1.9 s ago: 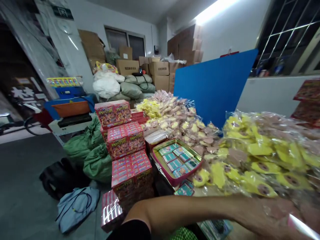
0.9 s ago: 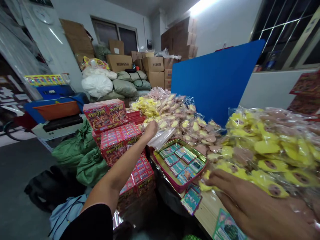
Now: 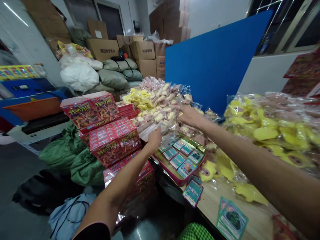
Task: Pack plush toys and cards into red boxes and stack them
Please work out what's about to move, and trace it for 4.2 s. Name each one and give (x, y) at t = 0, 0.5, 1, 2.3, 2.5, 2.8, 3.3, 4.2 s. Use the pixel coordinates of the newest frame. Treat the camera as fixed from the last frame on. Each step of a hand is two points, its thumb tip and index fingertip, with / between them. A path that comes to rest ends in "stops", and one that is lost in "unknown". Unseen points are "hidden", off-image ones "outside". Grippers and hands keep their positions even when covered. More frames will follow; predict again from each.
clear plastic wrapping sheet: (167, 127) (226, 145) hidden hidden hidden hidden hidden outside
left hand: (161, 136)/(159, 131) (154, 129)/(151, 126) (168, 132)/(165, 132) outside outside outside unknown

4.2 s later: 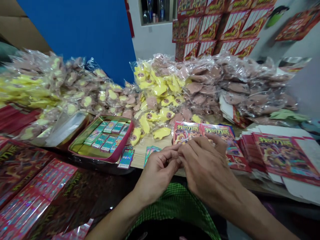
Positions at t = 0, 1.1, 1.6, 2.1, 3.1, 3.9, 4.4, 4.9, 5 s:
clear plastic wrapping sheet: (182, 163) (177, 164) (203, 173) outside (220, 164) (200, 168) (219, 172) (231, 170) (230, 165)
left hand: (189, 156)/(191, 167) (181, 160)/(190, 157) (184, 158)/(187, 160) unknown
right hand: (189, 159)/(181, 161) (186, 164)/(177, 165) (211, 160)/(202, 152) outside unknown

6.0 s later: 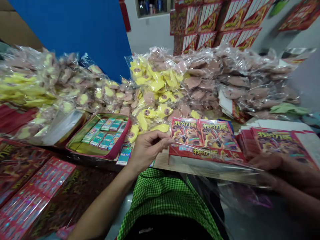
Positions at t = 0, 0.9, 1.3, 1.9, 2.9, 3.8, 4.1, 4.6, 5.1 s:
clear plastic wrapping sheet: (213, 167) (209, 164) (208, 163) (208, 164) (202, 160) (202, 159) (203, 160) (201, 159) (202, 164)
left hand: (174, 141)/(173, 144) (176, 147)/(167, 152) (177, 146)/(165, 151) (174, 147)/(165, 151) (178, 147)/(166, 149) (176, 146)/(165, 150) (175, 147)/(164, 150) (175, 147)/(165, 151) (171, 152)/(171, 140)
right hand: (256, 171)/(255, 174) (249, 162)/(255, 171) (248, 159)/(258, 174) (246, 157)/(253, 169) (245, 153)/(249, 163) (248, 154)/(253, 166) (251, 153)/(257, 165) (246, 155)/(248, 165) (255, 154)/(259, 155)

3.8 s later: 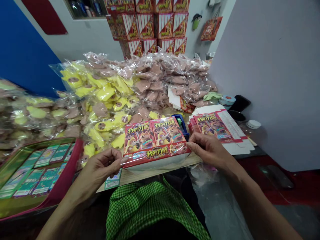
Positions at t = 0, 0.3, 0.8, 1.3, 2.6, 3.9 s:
clear plastic wrapping sheet: (156, 160) (156, 161) (156, 160) (157, 164) (174, 184) (152, 118)
left hand: (127, 158)/(120, 165) (127, 158)/(119, 166) (126, 159)/(119, 166) (125, 165)/(120, 153) (141, 176)/(145, 162) (134, 112)/(133, 105)
right hand: (186, 142)/(193, 150) (187, 140)/(194, 148) (187, 143)/(191, 150) (192, 140)/(196, 139) (215, 150)/(212, 168) (176, 108)/(168, 114)

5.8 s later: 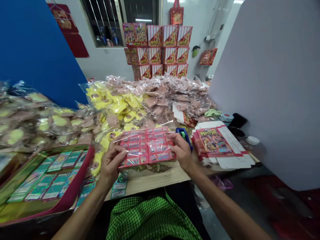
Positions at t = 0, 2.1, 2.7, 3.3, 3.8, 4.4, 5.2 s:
red printed display box: (147, 149) (158, 156) (156, 154) (152, 151) stops
clear plastic wrapping sheet: (147, 143) (156, 139) (156, 152) (142, 154) (134, 160) stops
left hand: (127, 149)/(126, 155) (133, 136)/(135, 140) (135, 153)/(133, 156) (124, 154)/(124, 159) (123, 160)/(128, 164) (122, 161)/(128, 164) (125, 159)/(130, 167)
right hand: (171, 148)/(168, 138) (174, 133)/(177, 135) (178, 147)/(181, 150) (140, 149)/(137, 155) (138, 158)/(135, 166) (138, 158)/(135, 166) (134, 160)/(128, 167)

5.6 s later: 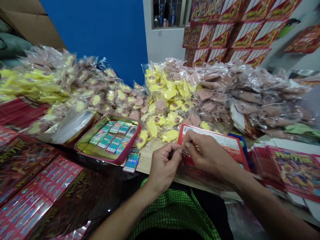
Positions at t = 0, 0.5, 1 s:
clear plastic wrapping sheet: (193, 153) (209, 150) (217, 152)
left hand: (184, 149)/(185, 154) (180, 141)/(180, 140) (190, 143)/(185, 134)

